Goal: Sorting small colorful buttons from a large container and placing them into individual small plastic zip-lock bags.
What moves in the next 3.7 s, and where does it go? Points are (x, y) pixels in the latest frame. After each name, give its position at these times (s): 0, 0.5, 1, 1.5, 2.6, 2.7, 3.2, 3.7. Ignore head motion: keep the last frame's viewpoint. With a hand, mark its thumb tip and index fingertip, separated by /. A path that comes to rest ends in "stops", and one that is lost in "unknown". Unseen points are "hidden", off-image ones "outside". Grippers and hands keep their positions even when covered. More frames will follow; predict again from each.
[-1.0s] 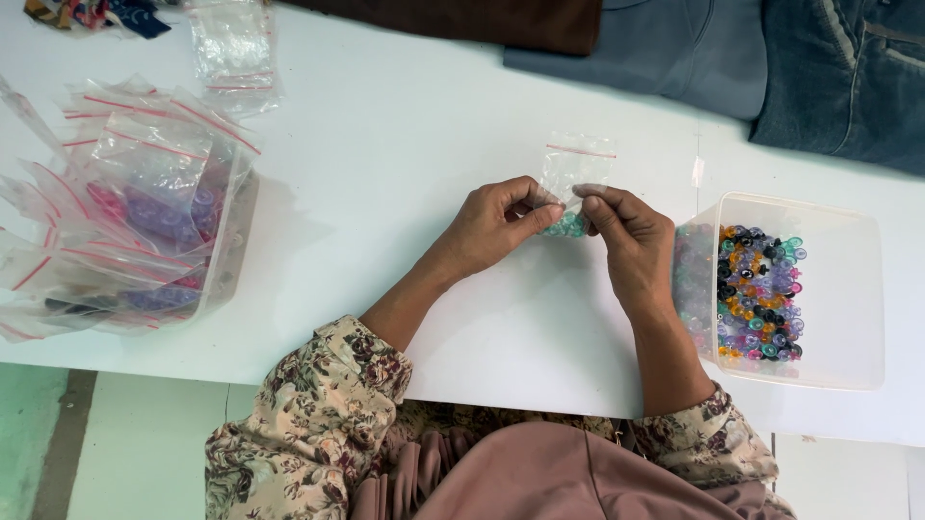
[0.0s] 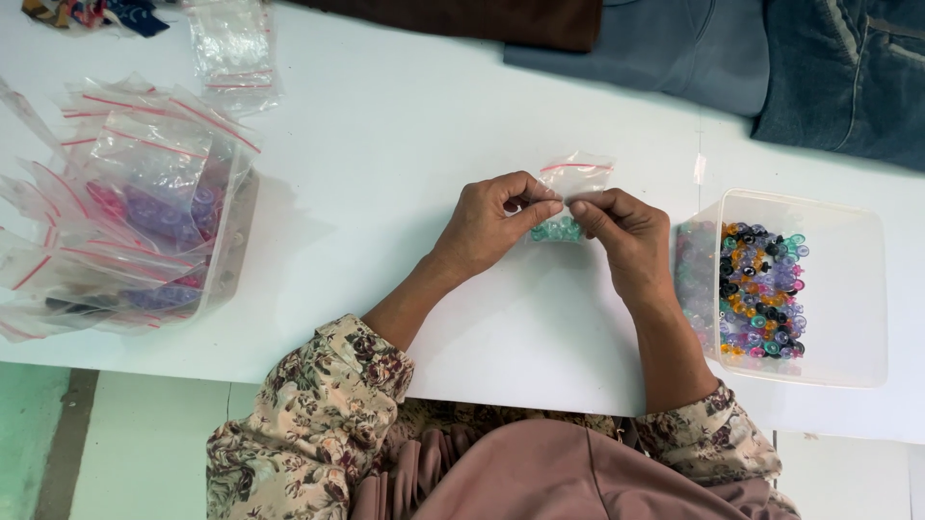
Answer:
small zip-lock bag of teal buttons: (569, 199) (570, 202) (563, 207) (560, 211) (494, 227) (465, 233) (62, 203) (72, 195)
left hand: (558, 205)/(551, 205) (565, 212)/(550, 213) (558, 214)/(542, 216) (556, 200)/(554, 194) (297, 242)/(294, 235) (190, 244)/(176, 238) (118, 282)/(83, 276) (173, 269)/(137, 256)
right hand: (573, 205)/(572, 206) (580, 201)/(582, 207) (579, 202)/(582, 208) (567, 208)/(568, 200) (505, 229)/(503, 227) (475, 233)/(474, 231) (46, 186)/(56, 162) (150, 121)/(136, 49)

